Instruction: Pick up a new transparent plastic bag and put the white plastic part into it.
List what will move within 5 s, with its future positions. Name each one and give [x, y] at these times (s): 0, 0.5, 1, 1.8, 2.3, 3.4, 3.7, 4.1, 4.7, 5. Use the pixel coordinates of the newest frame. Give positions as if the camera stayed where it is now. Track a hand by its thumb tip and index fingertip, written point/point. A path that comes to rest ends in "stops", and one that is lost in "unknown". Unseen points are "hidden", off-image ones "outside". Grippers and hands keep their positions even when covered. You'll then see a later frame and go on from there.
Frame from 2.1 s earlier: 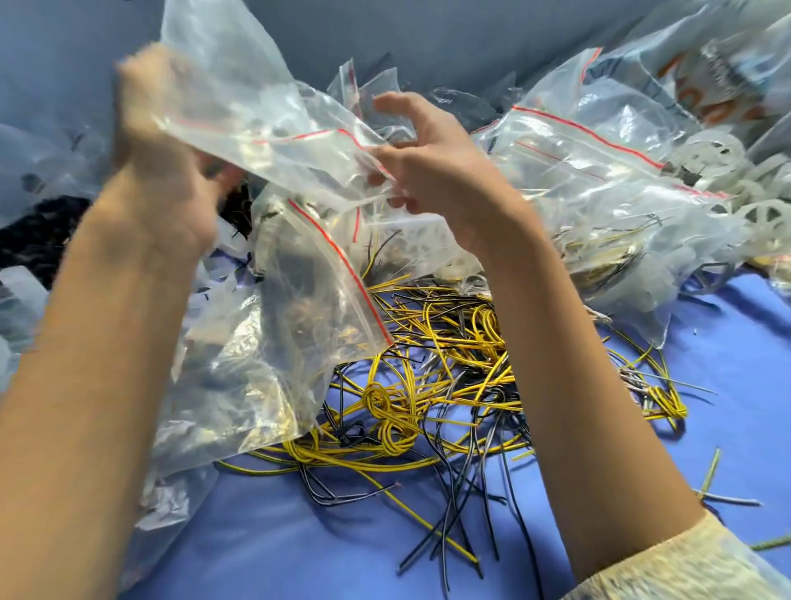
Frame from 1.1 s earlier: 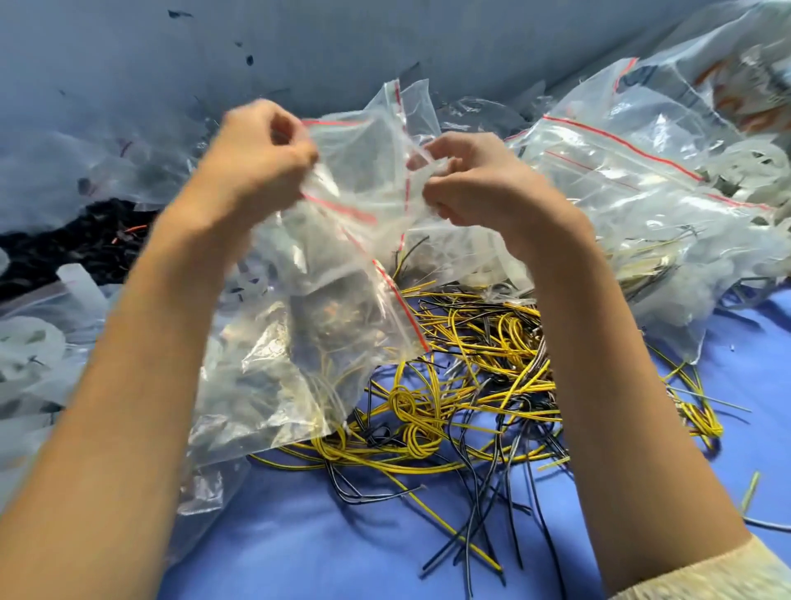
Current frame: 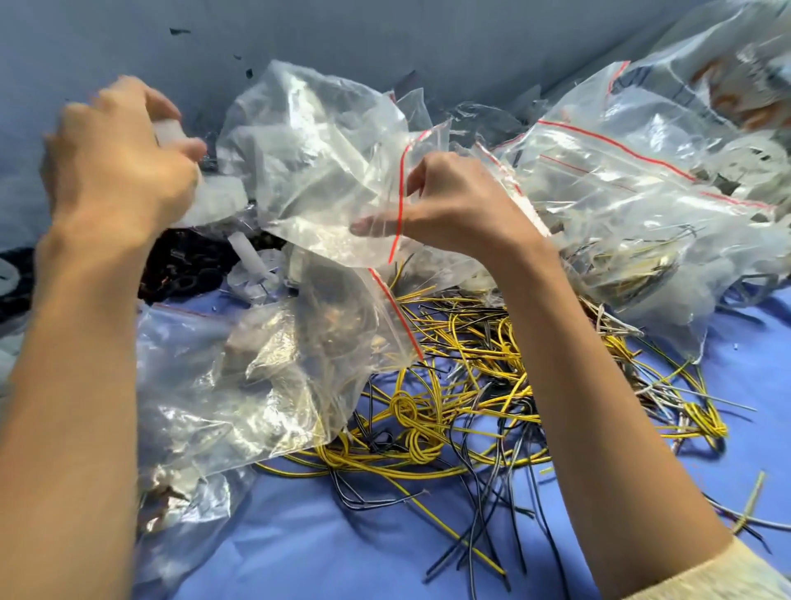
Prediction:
transparent zip bag with red seal: [328, 167] [308, 240] [320, 271] [341, 250] [302, 216] [314, 211] [313, 203] [312, 209] [328, 209] [320, 220]
transparent zip bag with red seal: [260, 371] [260, 371] [260, 371] [260, 371] [152, 380] [166, 369] [165, 362] [158, 363] [54, 185] [46, 228]
white plastic wheel with stem: [204, 192] [303, 174] [419, 162] [364, 193] [334, 227] [344, 227] [346, 221] [346, 221] [335, 226] [330, 239]
left hand: [198, 140]/[173, 110] [320, 92]/[333, 95] [396, 84]/[422, 100] [388, 201]/[383, 184] [379, 386]/[364, 354] [348, 342]/[362, 317] [345, 333]/[342, 305] [343, 336]/[343, 318] [223, 264]/[253, 225] [172, 276]/[167, 261]
right hand: [342, 225]/[414, 222] [355, 198]/[371, 186] [365, 207]/[351, 197] [354, 226]/[366, 205] [356, 219]/[395, 232] [378, 207]/[418, 224] [379, 205]/[416, 222] [375, 204]/[417, 222] [369, 205]/[393, 234] [367, 206]/[397, 222]

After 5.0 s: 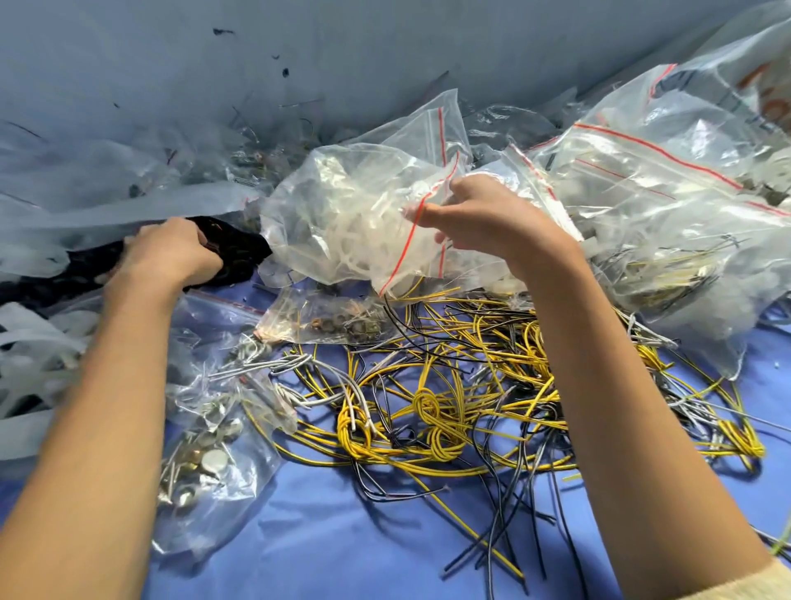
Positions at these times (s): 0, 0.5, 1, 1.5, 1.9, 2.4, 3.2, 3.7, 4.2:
transparent zip bag with red seal: [352, 216] [352, 217] [337, 250] [354, 268] [349, 263] [355, 260] [316, 398] [321, 360] [336, 369]
white plastic wheel with stem: [361, 235] [358, 234] [345, 271] [341, 278] [340, 278] [337, 285] [305, 459] [292, 446] [299, 431]
white plastic wheel with stem: hidden hidden [335, 209] [391, 232] [382, 226] [387, 222] [379, 310] [368, 260] [387, 303]
left hand: [208, 265]/[203, 251] [187, 269]/[207, 256] [330, 154]/[334, 135] [406, 187]/[409, 182] [367, 202]/[373, 200] [342, 221]/[350, 225] [376, 282]/[338, 268] [326, 200]/[327, 216] [286, 257]/[285, 268]
right hand: [399, 204]/[428, 221] [394, 211]/[417, 225] [376, 178]/[378, 201] [366, 234]/[362, 193] [384, 246]/[377, 191] [388, 222]/[385, 175] [347, 282]/[385, 302] [375, 249]/[415, 271] [434, 275]/[411, 281]

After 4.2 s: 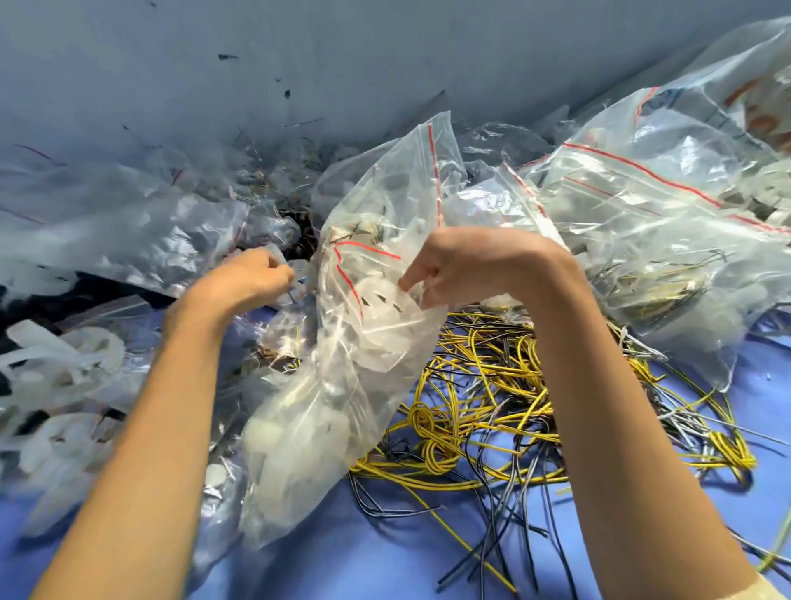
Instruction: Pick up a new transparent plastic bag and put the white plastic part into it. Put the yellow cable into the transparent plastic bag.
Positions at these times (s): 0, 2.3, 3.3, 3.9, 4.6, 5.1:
transparent zip bag with red seal: [334, 384] [333, 416] [325, 335] [351, 311] [318, 287] [318, 303]
white plastic wheel with stem: [297, 445] [305, 482] [296, 396] [305, 396] [249, 323] [266, 326]
white plastic wheel with stem: [383, 319] [366, 335] [319, 359] [331, 353] [295, 299] [301, 313]
left hand: [286, 274]/[284, 284] [385, 473]/[387, 408] [337, 245]/[376, 230] [358, 367]/[326, 319] [303, 348]/[304, 277] [309, 265]/[360, 261]
right hand: [428, 292]/[406, 297] [391, 266]/[396, 279] [380, 264]/[366, 249] [452, 235]/[429, 235] [412, 250]/[392, 225] [398, 260]/[413, 254]

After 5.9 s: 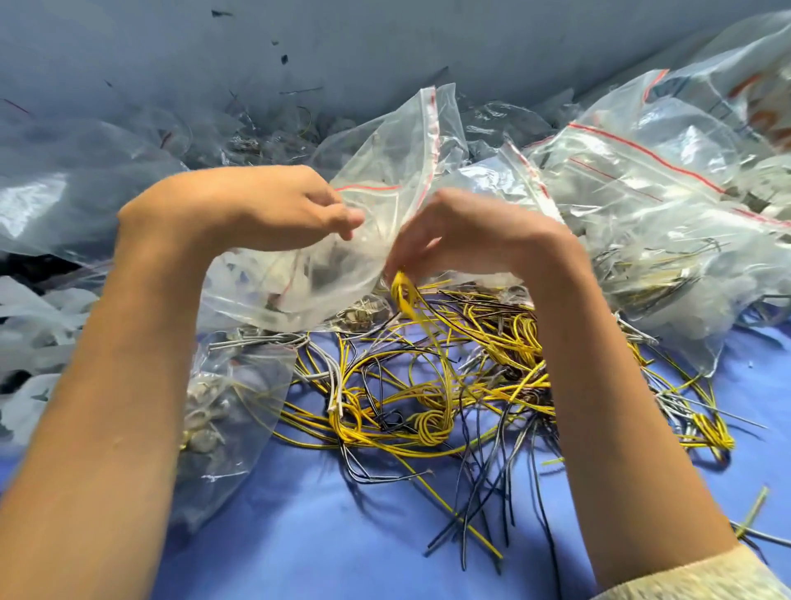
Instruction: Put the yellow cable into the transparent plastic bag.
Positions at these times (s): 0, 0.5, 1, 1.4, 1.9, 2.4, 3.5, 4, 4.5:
transparent zip bag with red seal: [309, 266] [294, 273] [294, 263] [316, 266] [320, 281] [298, 262] [312, 258] [306, 261] [320, 264]
white plastic wheel with stem: [241, 285] [245, 291] [245, 292] [250, 293] [255, 295] [260, 297] [251, 286] [257, 286] [265, 290]
white plastic wheel with stem: [282, 272] [282, 275] [276, 278] [299, 293] [297, 288] [294, 284] [288, 275] [297, 279] [295, 279]
yellow cable bundle: [405, 294] [363, 201] [362, 168] [382, 172] [389, 205] [372, 201] [344, 205] [309, 240] [278, 248]
left hand: [368, 214]/[353, 242] [395, 221]/[358, 254] [344, 152]/[344, 202] [374, 95]/[396, 172] [416, 102]/[356, 182] [357, 175]/[333, 203] [350, 162]/[389, 156] [362, 166]/[401, 173] [387, 172]/[436, 177]
right hand: [396, 284]/[380, 276] [367, 194]/[374, 211] [353, 190]/[356, 214] [350, 190]/[332, 224] [344, 238]/[346, 249] [381, 218]/[379, 230] [370, 190]/[344, 172] [356, 235]/[347, 250] [301, 249]/[292, 239]

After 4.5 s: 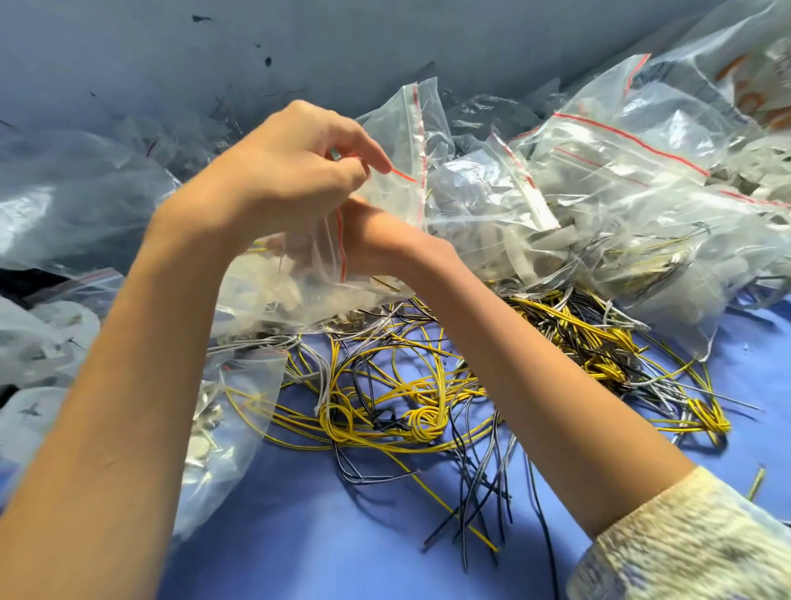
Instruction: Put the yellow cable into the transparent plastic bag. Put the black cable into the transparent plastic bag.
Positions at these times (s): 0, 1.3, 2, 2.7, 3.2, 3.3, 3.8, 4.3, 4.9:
transparent zip bag with red seal: [303, 266] [295, 246] [289, 271] [300, 283] [286, 266] [280, 269] [283, 274] [278, 269] [279, 265]
white plastic wheel with stem: [247, 294] [245, 297] [245, 294] [258, 302] [244, 286] [232, 288] [236, 290] [230, 298] [231, 297]
white plastic wheel with stem: [278, 282] [277, 278] [282, 277] [300, 289] [280, 278] [268, 281] [271, 284] stops
yellow cable bundle: [262, 251] [295, 242] [295, 256] [330, 270] [307, 255] [299, 252] [306, 259] [290, 267] [261, 273]
black cable bundle: [383, 418] [388, 397] [350, 226] [340, 178] [327, 167] [325, 173] [335, 207] [290, 247] [326, 261]
left hand: [364, 171]/[416, 173] [314, 182]/[331, 154] [382, 213]/[376, 240] [384, 196]/[311, 237] [355, 192]/[342, 206] [350, 200]/[334, 201] [323, 222]/[370, 194] [320, 194]/[376, 171] [324, 189]/[377, 192]
right hand: [286, 251]/[278, 242] [391, 383]/[388, 372] [365, 184]/[381, 214] [348, 139]/[337, 180] [336, 176]/[303, 156] [344, 183]/[317, 171] [355, 202]/[328, 203] [309, 225]/[335, 243] [333, 244]/[337, 255]

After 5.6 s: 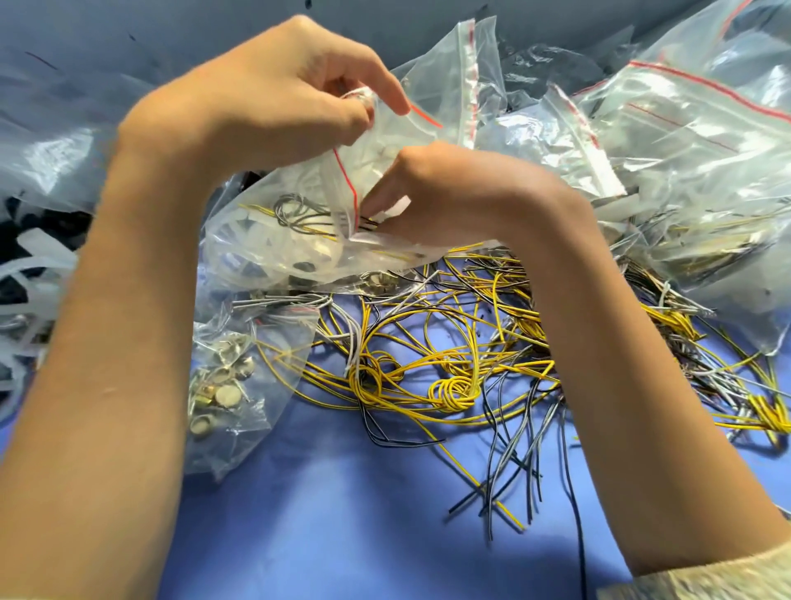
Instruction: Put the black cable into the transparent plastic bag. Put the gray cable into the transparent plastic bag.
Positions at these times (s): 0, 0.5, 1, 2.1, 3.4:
transparent zip bag with red seal: [315, 210] [352, 219] [366, 229] [333, 226] [286, 187]
white plastic wheel with stem: [260, 247] [279, 272] [291, 267] [269, 291] [257, 300]
white plastic wheel with stem: [303, 247] [322, 250] [341, 254] [307, 250] [291, 257]
yellow cable bundle: [297, 223] [318, 239] [341, 248] [264, 254] [276, 236]
black cable bundle: [309, 215] [333, 222] [353, 229] [301, 262] [266, 219]
gray cable bundle: [342, 318] [342, 318] [342, 318] [342, 318] [389, 290]
left hand: [373, 107]/[413, 113] [450, 139]/[489, 80] [327, 226]/[336, 216] [390, 63]/[369, 101] [208, 74]/[249, 34]

